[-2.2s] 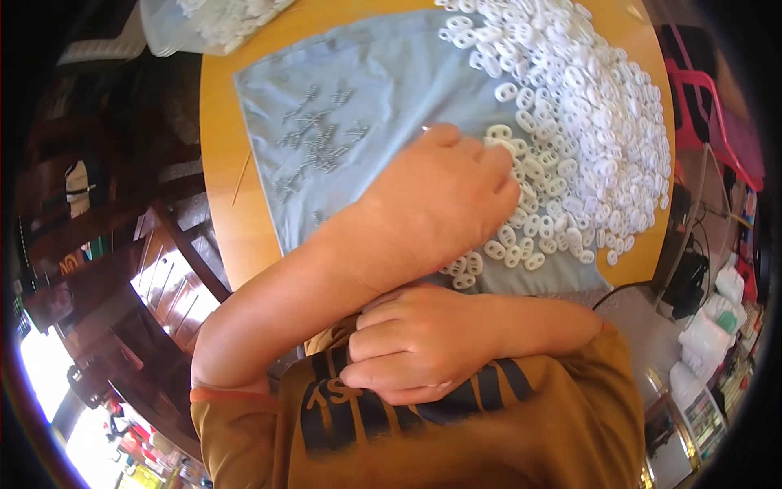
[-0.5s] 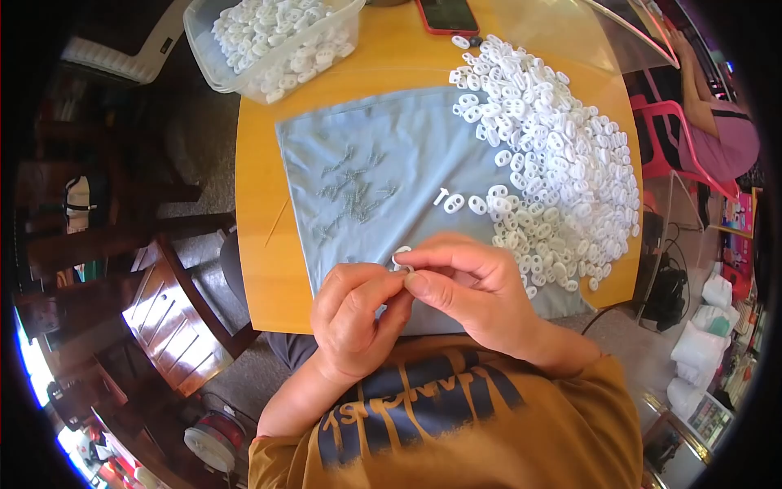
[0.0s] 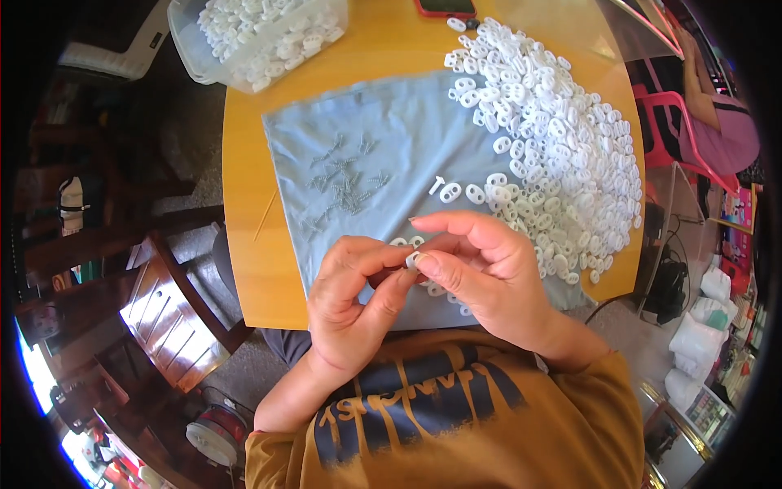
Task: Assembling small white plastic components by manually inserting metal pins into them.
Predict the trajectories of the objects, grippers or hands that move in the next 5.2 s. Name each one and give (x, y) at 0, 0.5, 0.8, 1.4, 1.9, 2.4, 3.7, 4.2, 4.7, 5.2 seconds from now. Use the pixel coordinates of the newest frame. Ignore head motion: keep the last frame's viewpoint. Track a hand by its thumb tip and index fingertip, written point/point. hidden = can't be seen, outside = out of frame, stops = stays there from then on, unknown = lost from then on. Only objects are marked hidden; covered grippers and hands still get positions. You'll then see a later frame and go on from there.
white plastic cord-lock insert: (413, 260) (396, 297) (367, 300) (373, 296) (376, 296) (377, 297) (358, 286) (357, 279) (365, 282) (374, 279)
small metal spring: hidden hidden hidden hidden hidden hidden (383, 205) (375, 282) (372, 286) (368, 287)
left hand: (410, 282)/(404, 256) (392, 304)/(389, 291) (367, 304)/(358, 296) (370, 300)/(360, 293) (372, 299)/(362, 292) (374, 299)/(364, 292) (358, 296)/(349, 286) (351, 292)/(346, 267) (364, 296)/(354, 271) (373, 293)/(362, 276)
right hand: (431, 265)/(418, 230) (412, 298)/(400, 271) (423, 275)/(416, 250) (407, 178)/(403, 172) (409, 181)/(412, 180) (402, 169)/(394, 164) (405, 202)/(399, 197) (396, 276)/(373, 252) (392, 278)/(368, 261) (393, 276)/(368, 275)

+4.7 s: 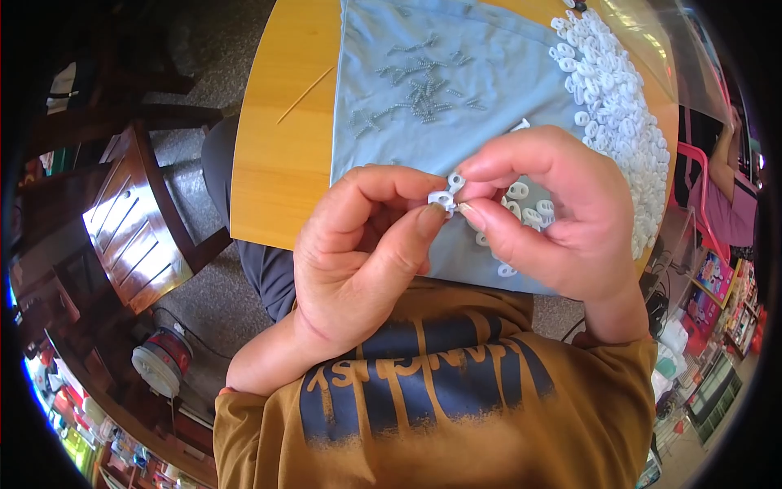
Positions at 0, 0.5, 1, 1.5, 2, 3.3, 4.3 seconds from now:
white plastic cord-lock insert: (441, 200) (445, 202) (405, 207) (387, 200) (388, 199) (322, 311) (365, 327)
small metal spring: (457, 207) (438, 209) (422, 211) (403, 204) (401, 202) hidden hidden
left hand: (433, 218)/(429, 183) (434, 221)/(436, 192) (394, 221)/(394, 195) (376, 213)/(377, 191) (378, 206)/(379, 189) (306, 317)/(306, 305) (347, 333)/(356, 326)
right hand: (479, 204)/(472, 170) (477, 202)/(465, 189) (532, 174)/(534, 139) (547, 155)/(555, 139) (529, 148)/(540, 149) (331, 283)/(338, 267) (395, 340)/(385, 312)

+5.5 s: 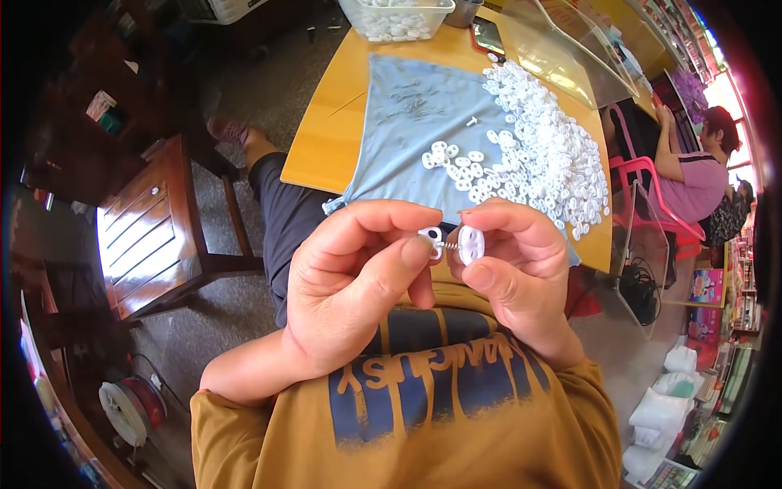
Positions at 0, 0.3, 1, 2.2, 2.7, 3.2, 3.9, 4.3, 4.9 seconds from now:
white plastic cord-lock insert: (431, 241) (434, 244) (446, 246) (457, 263) (458, 263) (461, 269) (448, 255) (390, 218) outside
white oval cord-lock housing: (470, 244) (469, 246) (465, 239) (467, 252) (464, 251) (466, 262) (457, 256) (396, 219) outside
left hand: (414, 253)/(432, 216) (418, 252)/(433, 221) (428, 264)/(440, 225) (442, 284)/(456, 222) (444, 287)/(455, 221) (443, 293)/(455, 242) (434, 276)/(442, 243) (374, 220)/(382, 201) outside
right hand: (473, 276)/(464, 212) (464, 276)/(469, 221) (464, 256)/(460, 208) (457, 282)/(458, 215) (461, 278)/(456, 212) (464, 281)/(457, 222) (457, 265)/(446, 224) (409, 244)/(404, 192) (444, 210)/(443, 182)

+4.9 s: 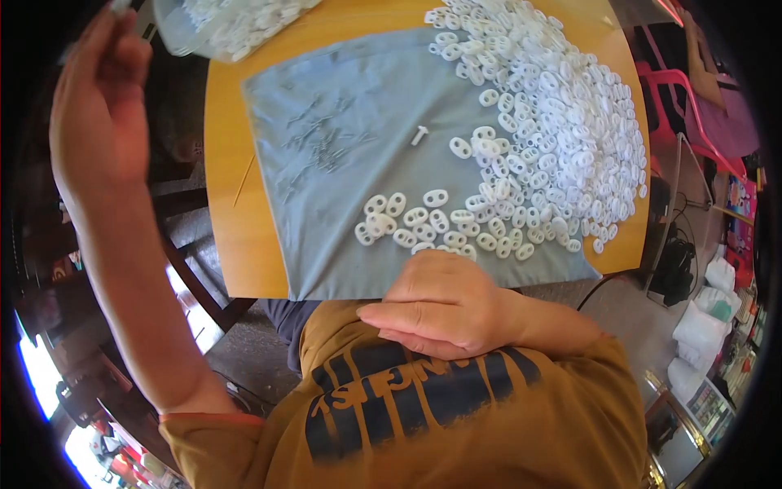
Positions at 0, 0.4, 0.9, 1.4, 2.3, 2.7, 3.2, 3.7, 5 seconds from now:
white plastic cord-lock insert: hidden hidden hidden (454, 148) (430, 223) (373, 224) (329, 227) (304, 233) (313, 231)
small metal spring: hidden hidden hidden hidden (367, 139) (367, 139) (367, 139) (373, 143) (325, 228)
white oval two-hole plastic piece: hidden hidden (466, 153) (456, 109) (453, 102) stops
right hand: (387, 331)/(370, 320) (418, 309)/(414, 285) (418, 304)/(404, 276) (410, 300)/(400, 272) (442, 240)/(441, 206) (409, 234)/(387, 213) (390, 152)/(391, 137) (396, 143)/(398, 133) (346, 231)/(340, 221)

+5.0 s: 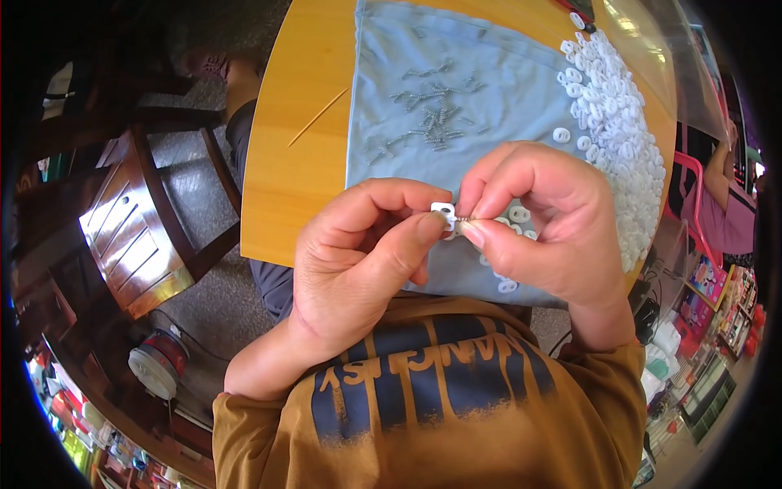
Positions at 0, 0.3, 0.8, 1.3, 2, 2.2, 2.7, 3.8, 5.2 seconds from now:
white plastic cord-lock insert: (444, 218) (446, 222) (437, 215) (443, 220) (443, 220) (449, 227) (428, 204) (434, 200) (442, 195)
small metal spring: (462, 220) (461, 222) (453, 218) (459, 218) (460, 221) (465, 228) (445, 205) (450, 201) (461, 195)
white oval cord-lock housing: hidden hidden hidden hidden hidden hidden hidden (469, 200) (484, 185)
left hand: (432, 223)/(440, 197) (435, 231)/(440, 205) (425, 222)/(432, 202) (423, 230)/(437, 199) (435, 242)/(435, 204) (435, 245)/(439, 217) (422, 222)/(417, 191) (418, 221)/(422, 172) (434, 211)/(433, 166)
right hand: (476, 230)/(489, 221) (476, 231)/(486, 225) (470, 230)/(476, 218) (475, 230)/(480, 217) (478, 230)/(487, 217) (479, 236)/(491, 227) (473, 226)/(472, 195) (488, 210)/(458, 175) (503, 192)/(484, 151)

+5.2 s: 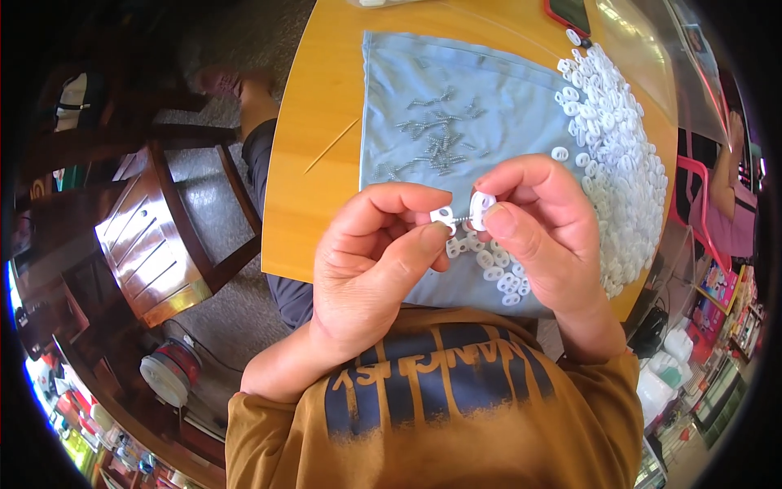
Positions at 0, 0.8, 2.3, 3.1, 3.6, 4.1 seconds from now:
white plastic cord-lock insert: (444, 220) (453, 222) (476, 260) (470, 55) hidden hidden
white oval cord-lock housing: (481, 210) (469, 212) (483, 257) (485, 64) hidden hidden
left hand: (437, 233)/(436, 193) (443, 246)/(447, 203) (458, 283)/(456, 246) (446, 67)/(448, 31) outside (527, 227)/(563, 211)
right hand: (498, 216)/(481, 179) (480, 216)/(468, 184) (482, 270)/(460, 217) (549, 213)/(555, 133) (623, 204)/(620, 183) (666, 212)/(657, 180)

